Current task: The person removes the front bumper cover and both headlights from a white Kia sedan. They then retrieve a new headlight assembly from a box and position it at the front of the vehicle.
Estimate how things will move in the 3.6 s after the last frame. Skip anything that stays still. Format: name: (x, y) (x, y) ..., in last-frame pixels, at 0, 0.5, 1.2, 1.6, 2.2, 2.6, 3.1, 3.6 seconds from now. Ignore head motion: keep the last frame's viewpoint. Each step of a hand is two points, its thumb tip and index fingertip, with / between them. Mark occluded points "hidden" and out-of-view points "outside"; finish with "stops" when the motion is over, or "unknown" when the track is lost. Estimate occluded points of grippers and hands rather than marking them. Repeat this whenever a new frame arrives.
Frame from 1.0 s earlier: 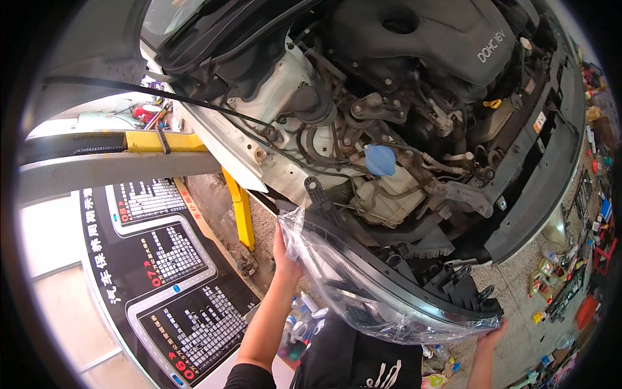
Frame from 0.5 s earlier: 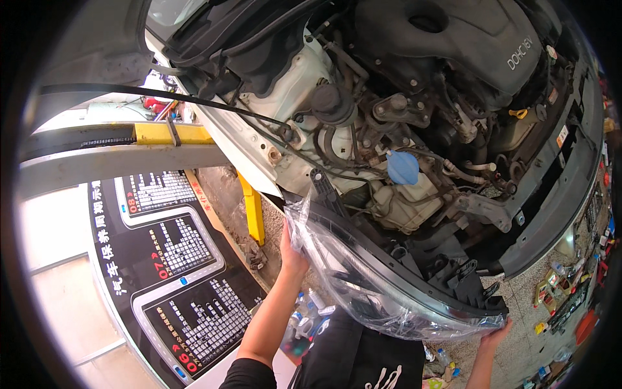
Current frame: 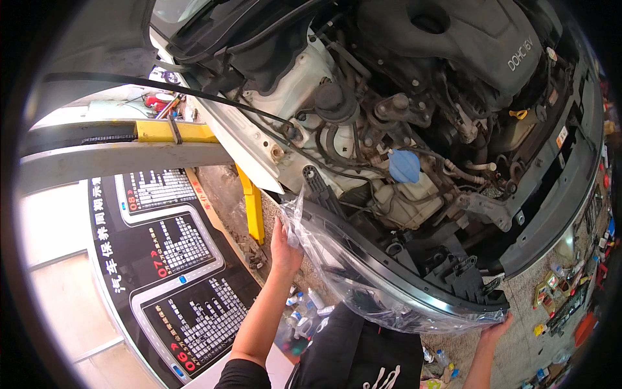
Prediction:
plastic-wrapped headlight assembly: (383, 277) (394, 281) (392, 269) (393, 269) (385, 267) (382, 274) (381, 270) (380, 259)
left hand: (277, 219)/(296, 209) (271, 217)/(289, 208) (292, 222)/(297, 210) (294, 232)/(302, 224) (282, 229)/(290, 220) (267, 229)/(275, 217) (266, 226)/(274, 216) (273, 223)/(280, 214)
right hand: (510, 312)/(504, 302) (508, 312)/(501, 304) (517, 302)/(509, 293) (520, 302)/(512, 293) (517, 299)/(510, 289) (513, 294)/(504, 286) (515, 285)/(508, 280) (522, 277)/(515, 270)

